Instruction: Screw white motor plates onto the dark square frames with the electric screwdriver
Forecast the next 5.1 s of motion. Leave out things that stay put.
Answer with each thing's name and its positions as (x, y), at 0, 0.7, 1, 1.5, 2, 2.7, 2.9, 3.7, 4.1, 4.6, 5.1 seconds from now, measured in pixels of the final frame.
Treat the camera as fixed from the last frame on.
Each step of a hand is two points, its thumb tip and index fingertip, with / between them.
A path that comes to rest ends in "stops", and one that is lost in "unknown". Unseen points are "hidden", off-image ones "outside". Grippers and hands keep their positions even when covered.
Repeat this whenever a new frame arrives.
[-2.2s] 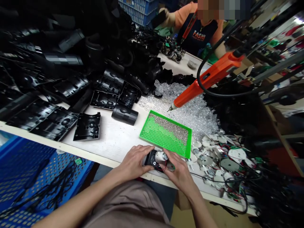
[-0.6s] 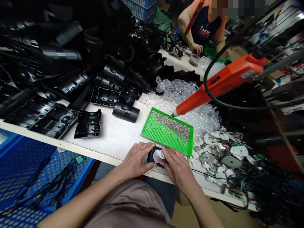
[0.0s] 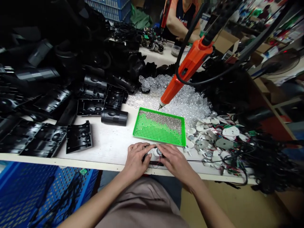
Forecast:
orange electric screwdriver: (187, 70) (187, 70) (187, 70) (187, 70) (187, 70) (187, 70) (187, 70) (162, 101) (154, 107) (152, 112) (198, 97)
dark square frame: (154, 155) (156, 155) (158, 156) (158, 155) (157, 154) (151, 155) (151, 153) (148, 152) stops
white motor plate with wires: (157, 152) (157, 156) (158, 155) (157, 155) (155, 155) (152, 155) (153, 154) (147, 153) stops
left hand: (149, 154)/(155, 146) (149, 154)/(153, 141) (154, 158)/(160, 146) (154, 157)/(158, 147) (153, 160)/(156, 146) (146, 155)/(151, 144) (146, 155)/(149, 141) (146, 155)/(148, 146) stops
right hand: (160, 157)/(154, 145) (170, 163)/(165, 156) (165, 165)/(164, 166) (163, 172)/(158, 169) (163, 165)/(159, 159) (157, 157)/(151, 152) (161, 156)/(156, 145) (148, 110)/(145, 109) (141, 117)/(139, 116) (137, 120)/(136, 112) (164, 114)/(155, 102)

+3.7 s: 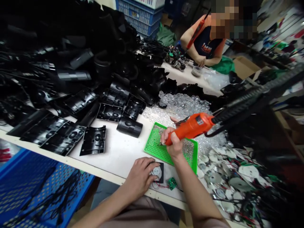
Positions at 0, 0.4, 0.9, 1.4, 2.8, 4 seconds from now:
orange electric screwdriver: (189, 129) (179, 132) (177, 136) (246, 144) (209, 177) (227, 173)
right hand: (172, 133)/(166, 130) (163, 138)/(158, 134) (158, 140)/(156, 129) (199, 152)/(184, 130) (178, 173)/(167, 153) (199, 178)/(187, 146)

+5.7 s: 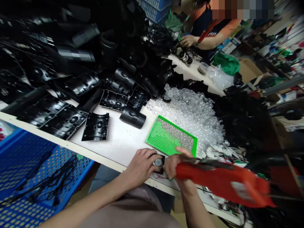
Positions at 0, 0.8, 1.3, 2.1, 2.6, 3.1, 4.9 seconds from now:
orange electric screwdriver: (219, 179) (187, 124) (232, 136) (208, 179) (225, 148) (185, 124) (198, 173)
dark square frame: (159, 163) (156, 165) (157, 164) (152, 163) (156, 166) (156, 166) (152, 164)
left hand: (157, 163)/(161, 157) (151, 166)/(155, 152) (151, 166)/(154, 153) (150, 165)/(155, 154) (151, 166)/(155, 153) (155, 175)/(155, 155) (156, 174)/(155, 156)
right hand: (187, 168)/(176, 148) (169, 126)/(167, 117) (189, 133)/(185, 114) (175, 179)/(167, 162) (186, 151)/(179, 130) (165, 128)/(162, 120) (173, 174)/(162, 160)

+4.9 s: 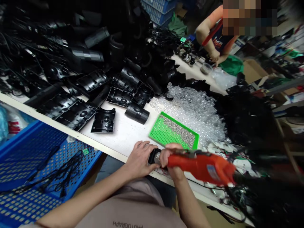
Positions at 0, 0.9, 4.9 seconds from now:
orange electric screwdriver: (199, 165) (248, 86) (248, 86)
dark square frame: (154, 157) (161, 157) (170, 157)
white motor plate with wires: (158, 158) (180, 155) hidden
left hand: (158, 166)/(158, 150) (156, 164)/(158, 145) (162, 154)/(169, 151)
right hand: (174, 161)/(164, 151) (182, 155)/(179, 151) unknown

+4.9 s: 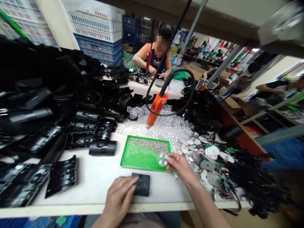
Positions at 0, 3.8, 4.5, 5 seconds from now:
white motor plate with wires: hidden outside (282, 149) (275, 166)

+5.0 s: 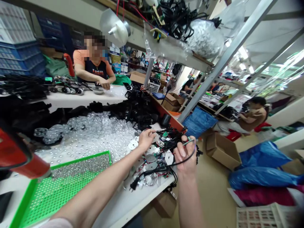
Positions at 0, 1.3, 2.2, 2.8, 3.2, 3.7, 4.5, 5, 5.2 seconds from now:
white motor plate with wires: (176, 141) (95, 187) outside outside outside outside outside outside outside
left hand: (155, 134)/(156, 132) (98, 199)/(99, 194) outside outside outside outside outside outside outside
right hand: (191, 141)/(189, 140) (137, 180)/(132, 180) outside outside outside outside outside outside outside

